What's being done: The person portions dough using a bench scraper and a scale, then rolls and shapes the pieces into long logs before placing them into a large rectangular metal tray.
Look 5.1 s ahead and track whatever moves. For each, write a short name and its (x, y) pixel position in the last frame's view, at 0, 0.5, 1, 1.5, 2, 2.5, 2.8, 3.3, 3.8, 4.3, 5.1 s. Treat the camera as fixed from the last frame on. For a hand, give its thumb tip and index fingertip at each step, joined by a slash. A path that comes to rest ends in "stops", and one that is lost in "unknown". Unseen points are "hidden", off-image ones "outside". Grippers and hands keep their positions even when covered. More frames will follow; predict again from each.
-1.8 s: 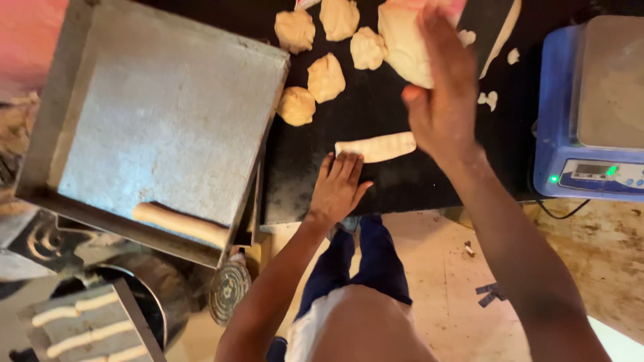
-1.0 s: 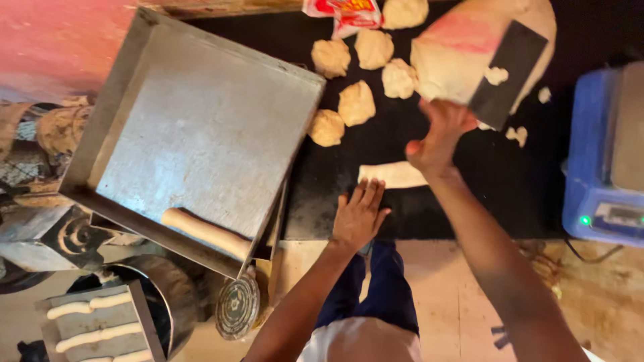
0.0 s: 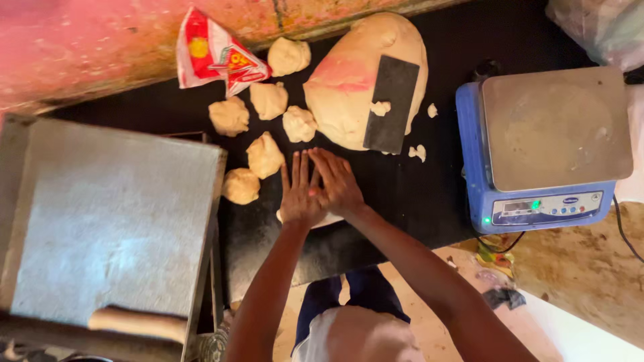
hand-rolled dough log: (314, 212) (321, 238) (329, 207) (327, 207) (320, 218) (315, 218) (308, 205) (315, 229) (332, 267) (318, 200) (320, 221)
left hand: (325, 193)/(317, 159) (338, 294)/(322, 247) (346, 250)/(332, 188) (342, 229)/(329, 185) (326, 235)/(328, 212) (321, 217)/(323, 197) (264, 227)/(235, 215) (288, 235)/(263, 228) (310, 292)/(290, 275) (331, 204)/(288, 164) (349, 277)/(320, 223)
right hand: (310, 191)/(315, 151) (312, 292)/(329, 235) (313, 223)/(340, 176) (314, 227)/(339, 177) (319, 273)/(331, 211) (301, 247)/(318, 191) (274, 196)/(278, 170) (329, 230)/(343, 207) (352, 271)/(369, 246) (302, 196)/(298, 162) (321, 250)/(316, 209)

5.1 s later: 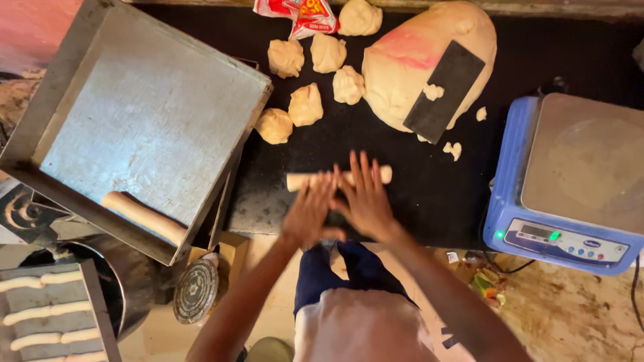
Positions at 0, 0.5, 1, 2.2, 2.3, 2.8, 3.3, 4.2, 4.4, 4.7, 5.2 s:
hand-rolled dough log: (339, 179) (337, 156) (333, 176) (326, 181) (323, 175) (328, 171) (327, 150) (314, 177) (218, 175) outside outside
left hand: (348, 239)/(337, 181) (359, 171)/(322, 125) (353, 206)/(315, 162) (339, 236)/(316, 188) (346, 222)/(315, 173) (342, 229)/(321, 178) (343, 186)/(320, 135) (293, 175)/(283, 169) (207, 161)/(186, 143) outside outside
right hand: (331, 205)/(339, 167) (333, 156)/(335, 120) (325, 191)/(321, 162) (338, 224)/(340, 194) (332, 206)/(329, 177) (336, 214)/(334, 186) (334, 163)/(330, 135) (351, 185)/(348, 166) (281, 192)/(274, 167) (62, 191)/(59, 169) (67, 202)/(67, 176)

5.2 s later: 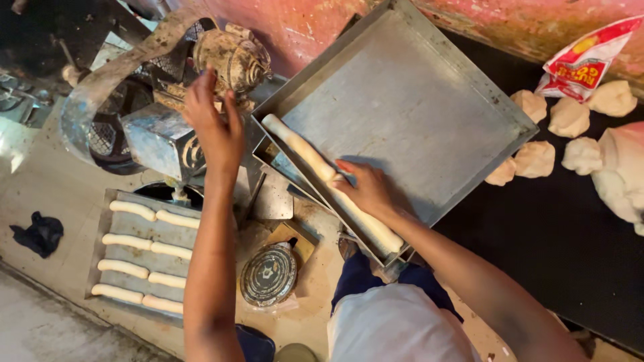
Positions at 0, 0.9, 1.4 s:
hand-rolled dough log: (301, 149) (301, 160) (351, 164)
left hand: (233, 96)/(215, 69) (307, 162)/(299, 141) (431, 226)/(433, 214)
right hand: (333, 185)/(338, 162) (322, 204)/(329, 186) (532, 170)/(534, 167)

